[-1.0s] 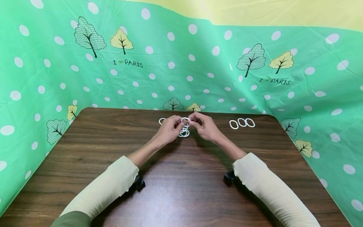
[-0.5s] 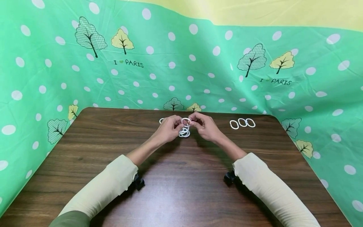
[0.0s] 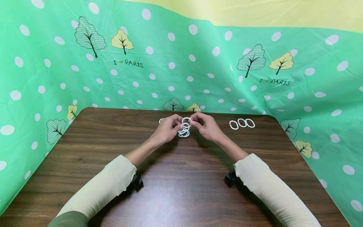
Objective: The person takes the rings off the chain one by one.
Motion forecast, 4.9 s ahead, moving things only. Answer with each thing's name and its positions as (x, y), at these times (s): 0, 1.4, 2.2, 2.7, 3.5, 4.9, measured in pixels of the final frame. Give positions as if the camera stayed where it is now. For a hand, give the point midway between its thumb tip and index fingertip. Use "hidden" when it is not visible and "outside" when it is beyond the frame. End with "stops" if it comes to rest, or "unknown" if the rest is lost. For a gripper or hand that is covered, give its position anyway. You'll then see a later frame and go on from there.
white plastic ring: (187, 122) (208, 125) (217, 128) (221, 127) (222, 127) hidden
left hand: (189, 125) (187, 122) (187, 121) (187, 120) (188, 117) (187, 116)
right hand: (196, 122) (217, 124) (226, 126) (231, 126) (225, 123) (194, 117)

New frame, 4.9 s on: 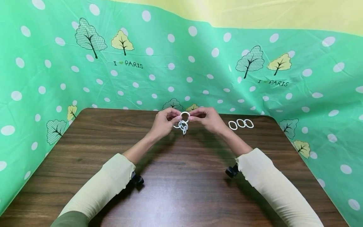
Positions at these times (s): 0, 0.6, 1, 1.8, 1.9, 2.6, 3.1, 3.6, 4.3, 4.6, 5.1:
left hand: (187, 116) (186, 117) (185, 122) (190, 128) (190, 128) (190, 127) (188, 125) (187, 124) stops

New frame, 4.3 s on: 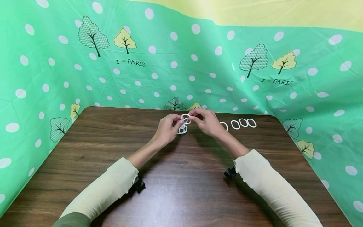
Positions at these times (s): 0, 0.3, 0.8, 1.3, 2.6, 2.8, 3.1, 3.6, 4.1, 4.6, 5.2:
white plastic ring: (186, 119) (186, 119) (187, 119) (189, 120) (205, 122) (207, 123) (207, 127) (209, 127) (212, 125) (216, 125) (218, 128)
right hand: (194, 118) (195, 118) (195, 118) (196, 117) (213, 119) (215, 121) (215, 124) (217, 125) (220, 123) (224, 123) (225, 125)

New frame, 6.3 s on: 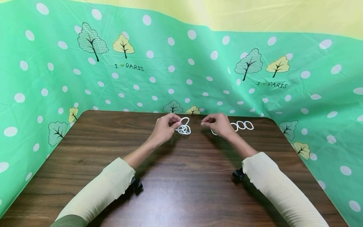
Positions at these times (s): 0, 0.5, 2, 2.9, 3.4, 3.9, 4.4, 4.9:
white plastic ring: (185, 121) (185, 121) (185, 120) (186, 122) (189, 123) (190, 125) (190, 126) (195, 124)
right hand: (208, 124) (200, 123) (193, 119) (195, 122) (197, 124) (197, 126) (199, 127) (204, 124)

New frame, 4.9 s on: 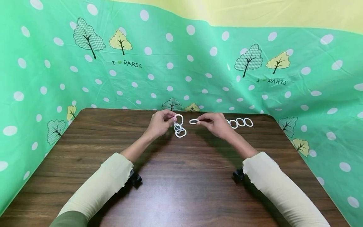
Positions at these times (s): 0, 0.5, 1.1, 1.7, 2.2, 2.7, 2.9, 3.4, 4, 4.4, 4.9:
white plastic ring: (195, 122) (200, 121) (201, 125) (204, 128) stops
right hand: (203, 122) (208, 120) (209, 124) (212, 127) (214, 129) (214, 128) (215, 127) (213, 124) (204, 122) (200, 120) (195, 118)

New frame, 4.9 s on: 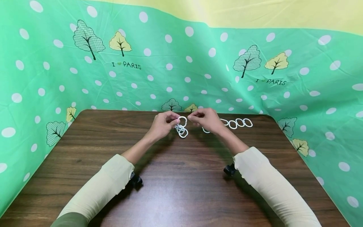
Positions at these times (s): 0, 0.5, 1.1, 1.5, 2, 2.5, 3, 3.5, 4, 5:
white plastic ring: (182, 121) (183, 122) (183, 121) (183, 120) (183, 120) (183, 120) (183, 120) (184, 120) (185, 118) (188, 116)

